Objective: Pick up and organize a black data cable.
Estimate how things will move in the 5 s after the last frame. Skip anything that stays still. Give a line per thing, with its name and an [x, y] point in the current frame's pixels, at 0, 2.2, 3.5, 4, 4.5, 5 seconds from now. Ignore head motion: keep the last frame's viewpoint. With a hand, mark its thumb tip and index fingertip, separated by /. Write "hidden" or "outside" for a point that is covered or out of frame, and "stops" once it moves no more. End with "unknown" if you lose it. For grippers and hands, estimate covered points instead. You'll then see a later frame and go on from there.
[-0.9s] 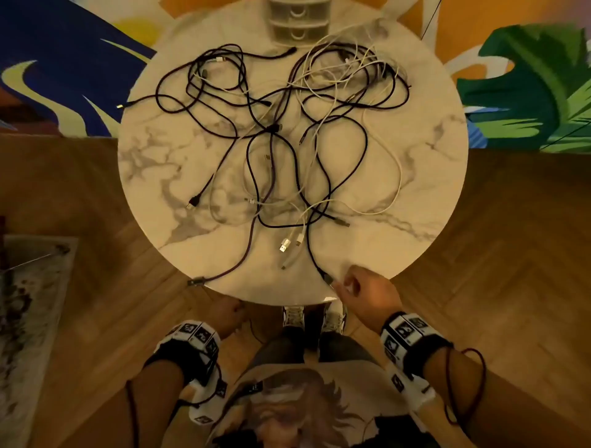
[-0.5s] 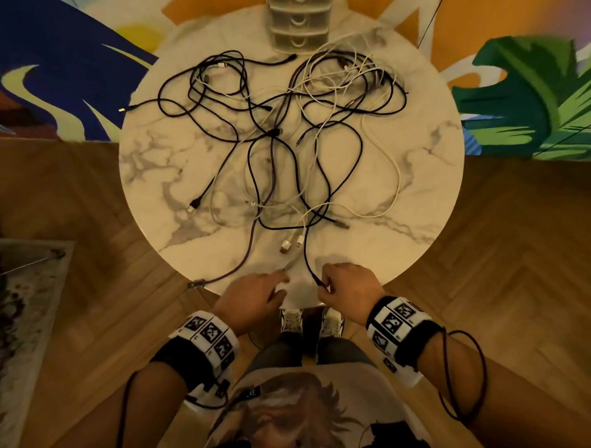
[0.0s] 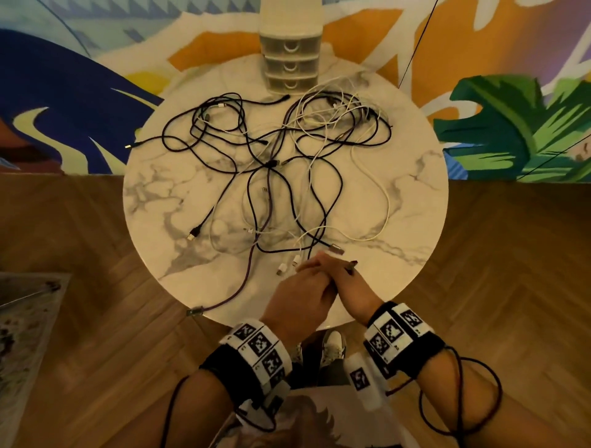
black data cable: [328, 212] [582, 245] [553, 233] [531, 256] [523, 260] [458, 287]
left hand: [336, 279]/[341, 268] outside [555, 224]/[543, 231] outside [560, 240]/[548, 229] [321, 264]/[322, 256]
right hand: [314, 254]/[299, 270] [525, 235]/[521, 238] [552, 218]/[563, 240] [490, 279]/[490, 294] [504, 233]/[512, 249] [453, 244]/[436, 267]

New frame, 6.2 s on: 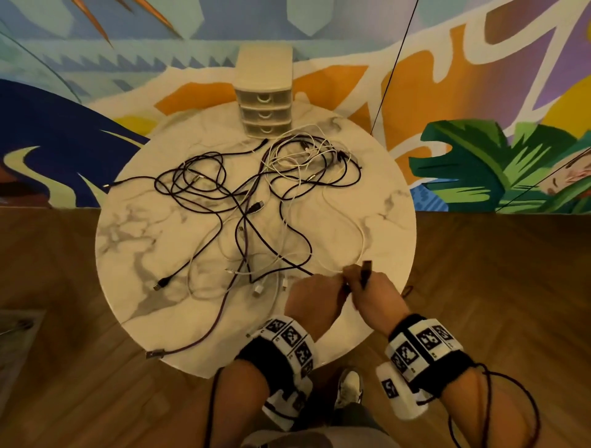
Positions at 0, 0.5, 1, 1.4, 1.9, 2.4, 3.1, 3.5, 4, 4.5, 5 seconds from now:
black data cable: [367, 272] [397, 307] [364, 251] [400, 283] [387, 279] [392, 290] [391, 304] [402, 282] [406, 277] [421, 275] [368, 256]
black data cable: [277, 254] [318, 249] [323, 241] [345, 262] [267, 237] [275, 245] [279, 250] [277, 257] [335, 277] [341, 242] [339, 273]
left hand: [347, 283]/[342, 282] [281, 245]/[281, 245] [320, 240]/[309, 244] [303, 286]/[291, 291] [387, 223]/[387, 222] [414, 233]/[423, 221] [436, 244]/[420, 247] [382, 303]/[369, 287] [314, 273]/[304, 268] [290, 252]/[288, 257] [347, 273]/[339, 275]
right hand: [344, 268]/[344, 292] [400, 237]/[397, 264] [343, 249]/[331, 277] [434, 223]/[435, 214] [395, 225]/[389, 251] [376, 257]/[373, 262] [383, 265]/[374, 264] [425, 231]/[400, 259] [421, 223]/[396, 240] [431, 212]/[422, 243] [348, 255]/[358, 289]

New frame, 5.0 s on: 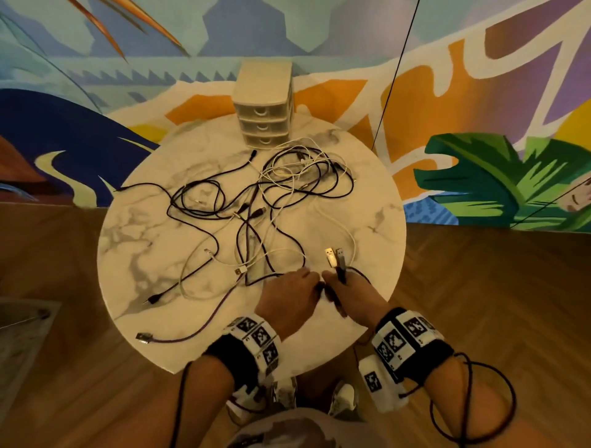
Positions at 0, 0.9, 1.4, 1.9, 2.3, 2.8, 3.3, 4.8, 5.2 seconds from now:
black data cable: [342, 270] [407, 308] [474, 323] [517, 359] [562, 345] [540, 331] [515, 314] [459, 368] [438, 364]
black data cable: [319, 285] [327, 262] [445, 276] [470, 341] hidden hidden hidden hidden hidden
left hand: [321, 285]/[315, 286] [292, 314]/[273, 322] [446, 286]/[423, 296] outside/[569, 292] outside [560, 323]/[526, 307] [587, 302]/[564, 296] [514, 302]/[501, 297] [478, 304]/[466, 294]
right hand: [323, 268]/[329, 301] [404, 236]/[404, 264] [515, 243]/[472, 257] [512, 292]/[502, 282] [506, 323]/[527, 356] [503, 326]/[512, 352] [459, 360]/[468, 383] [457, 302]/[454, 314] [426, 308]/[447, 300]

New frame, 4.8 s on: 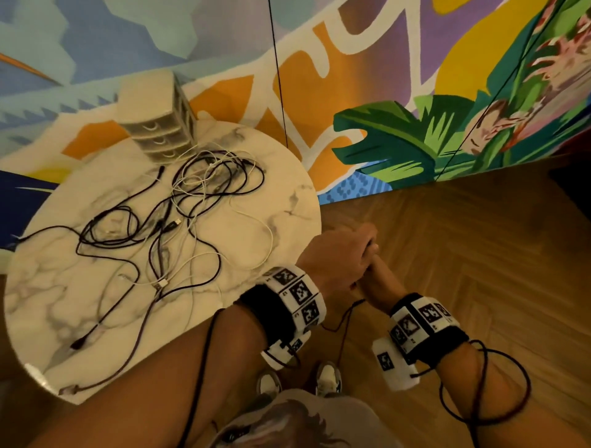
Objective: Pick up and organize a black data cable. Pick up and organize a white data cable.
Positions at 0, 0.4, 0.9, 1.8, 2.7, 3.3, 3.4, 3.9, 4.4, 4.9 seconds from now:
black data cable: [349, 312] [341, 315] [321, 325] [306, 325] [262, 267] [272, 286] [271, 285] [270, 276] [266, 238] [295, 238]
white data cable: [268, 233] [268, 233] [268, 233] [268, 233] [245, 220] [249, 226] [256, 242] [222, 231] [231, 256] [242, 243]
left hand: [377, 241]/[370, 240] [357, 252]/[348, 247] [343, 264]/[339, 256] [225, 299]/[210, 294] [237, 253]/[246, 248] [243, 279]/[244, 234] [252, 284]/[255, 264] [206, 245]/[206, 259] [219, 280]/[220, 289] [188, 244]/[192, 250]
right hand: [339, 255]/[337, 267] [330, 269]/[339, 256] [321, 279]/[317, 283] [305, 275]/[294, 269] [234, 264]/[229, 277] [245, 235]/[232, 243] [260, 230]/[248, 259] [275, 203]/[256, 243] [238, 229]/[219, 248] [329, 167]/[289, 170]

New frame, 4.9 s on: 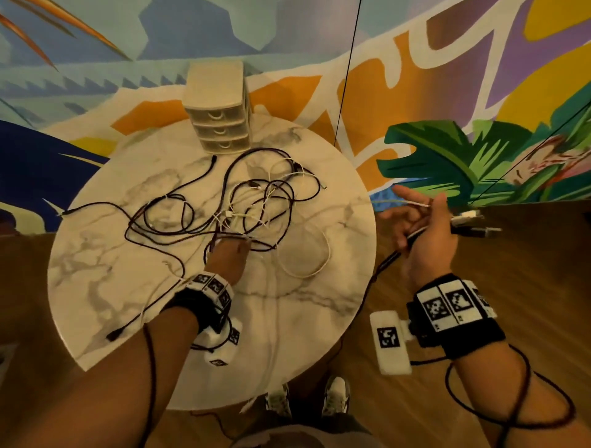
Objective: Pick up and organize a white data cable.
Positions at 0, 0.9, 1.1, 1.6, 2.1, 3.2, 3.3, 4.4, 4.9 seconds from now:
black data cable: [386, 263] [315, 246] [332, 289] [353, 243] [305, 241] [352, 293] [348, 299] [348, 293] [345, 285]
white data cable: [309, 254] [282, 238] [278, 220] [291, 211] [277, 236] [315, 253] [310, 260] [319, 261] [319, 265]
left hand: [246, 245]/[247, 250] [261, 263]/[262, 271] [225, 199]/[228, 200] [223, 245]/[226, 250] [270, 266]/[271, 268] [246, 267]/[247, 270] [263, 260]/[256, 268] [273, 246]/[271, 237] [261, 235]/[261, 233]
right hand: [440, 196]/[391, 192] [287, 237]/[270, 257] [323, 209]/[298, 227] [386, 159]/[352, 173] [277, 238]/[259, 253] [365, 236]/[358, 260] [355, 239]/[350, 264] [346, 253]/[341, 278] [346, 253]/[342, 278]

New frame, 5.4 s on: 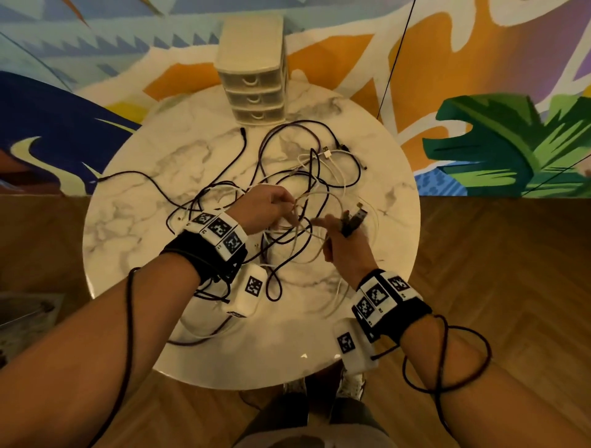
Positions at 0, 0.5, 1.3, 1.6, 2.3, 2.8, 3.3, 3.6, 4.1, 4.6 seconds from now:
black data cable: [353, 224] [327, 217] [346, 217] [362, 228] [370, 231] [382, 233] [383, 243] [380, 239] [388, 304] [407, 294]
white data cable: [319, 217] [299, 222] [312, 235] [307, 235] [290, 215] [272, 198] [273, 186] [274, 180] [353, 259] [378, 260]
left hand: [289, 207]/[295, 209] [282, 208]/[283, 212] [306, 248]/[305, 242] [262, 193]/[266, 193] [206, 143]/[200, 169] [161, 112]/[168, 128] [171, 128]/[168, 129] [137, 65]/[162, 82] [240, 191]/[235, 204] [349, 288]/[351, 287]
right hand: [328, 216]/[313, 229] [308, 216]/[306, 237] [317, 224]/[318, 241] [339, 235]/[335, 247] [350, 235]/[343, 248] [359, 239]/[352, 252] [361, 250]/[357, 262] [356, 246]/[353, 259] [380, 244]/[379, 267] [419, 211]/[420, 239]

